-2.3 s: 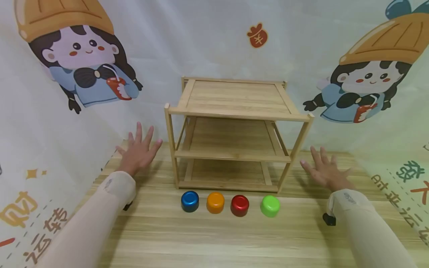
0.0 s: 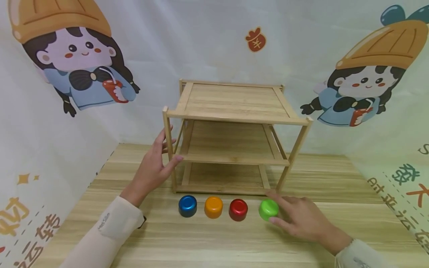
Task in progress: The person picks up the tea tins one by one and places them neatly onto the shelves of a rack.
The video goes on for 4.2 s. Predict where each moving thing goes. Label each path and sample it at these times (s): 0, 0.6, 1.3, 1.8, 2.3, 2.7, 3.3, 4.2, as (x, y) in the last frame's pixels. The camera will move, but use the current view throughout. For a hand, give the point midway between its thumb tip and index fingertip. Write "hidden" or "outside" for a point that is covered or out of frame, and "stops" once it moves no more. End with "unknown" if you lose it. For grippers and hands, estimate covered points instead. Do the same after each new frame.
green tea tin: (269, 210) (268, 210) (268, 210) (270, 211) (274, 209) (278, 205) (283, 197) (291, 173)
right hand: (258, 201) (256, 204) (256, 203) (258, 203) (261, 200) (264, 197) (269, 191) (276, 165)

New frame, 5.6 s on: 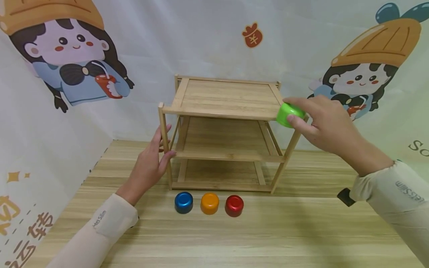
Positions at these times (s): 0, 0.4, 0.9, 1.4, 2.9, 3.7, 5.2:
green tea tin: (290, 115) (288, 107) (285, 105) stops
right hand: (277, 112) (274, 103) (271, 101) (270, 101) (278, 101) (277, 124) (235, 187)

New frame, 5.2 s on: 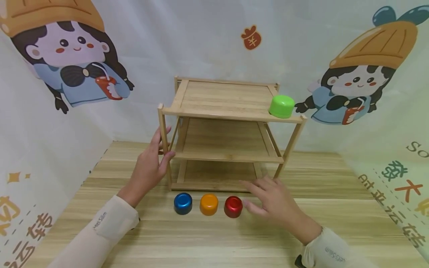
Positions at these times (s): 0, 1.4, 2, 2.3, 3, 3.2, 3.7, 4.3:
right hand: (234, 188) (225, 197) stops

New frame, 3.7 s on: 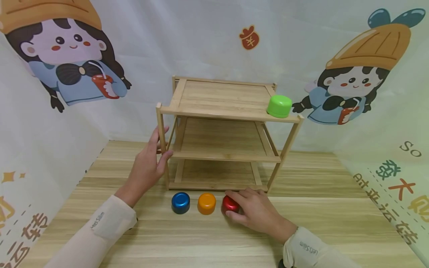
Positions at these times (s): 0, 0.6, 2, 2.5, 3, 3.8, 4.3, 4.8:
red tea tin: (231, 205) (232, 204) (235, 200) (236, 195) (242, 178) (250, 159) (251, 148) (251, 135)
right hand: (220, 198) (220, 197) (223, 192) (224, 188) (229, 173) (236, 155) (237, 144) (236, 132)

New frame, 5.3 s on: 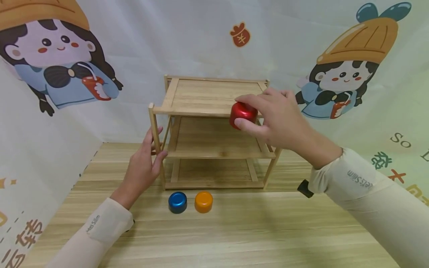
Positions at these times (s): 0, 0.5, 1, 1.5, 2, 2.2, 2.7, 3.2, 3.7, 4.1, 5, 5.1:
red tea tin: (243, 115) (244, 103) (246, 97) (246, 98) (247, 99) stops
right hand: (230, 113) (230, 102) (232, 95) (233, 95) (234, 96) (233, 97) (233, 99) (233, 100) (235, 93) (244, 84) (231, 141) (225, 149)

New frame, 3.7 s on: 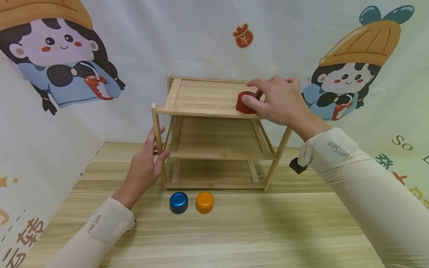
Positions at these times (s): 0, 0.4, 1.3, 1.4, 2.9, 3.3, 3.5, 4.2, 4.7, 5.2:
right hand: (238, 94) (247, 85) (233, 142) (228, 150) (200, 191) (198, 193) (197, 194) (196, 197) (196, 196) (197, 193)

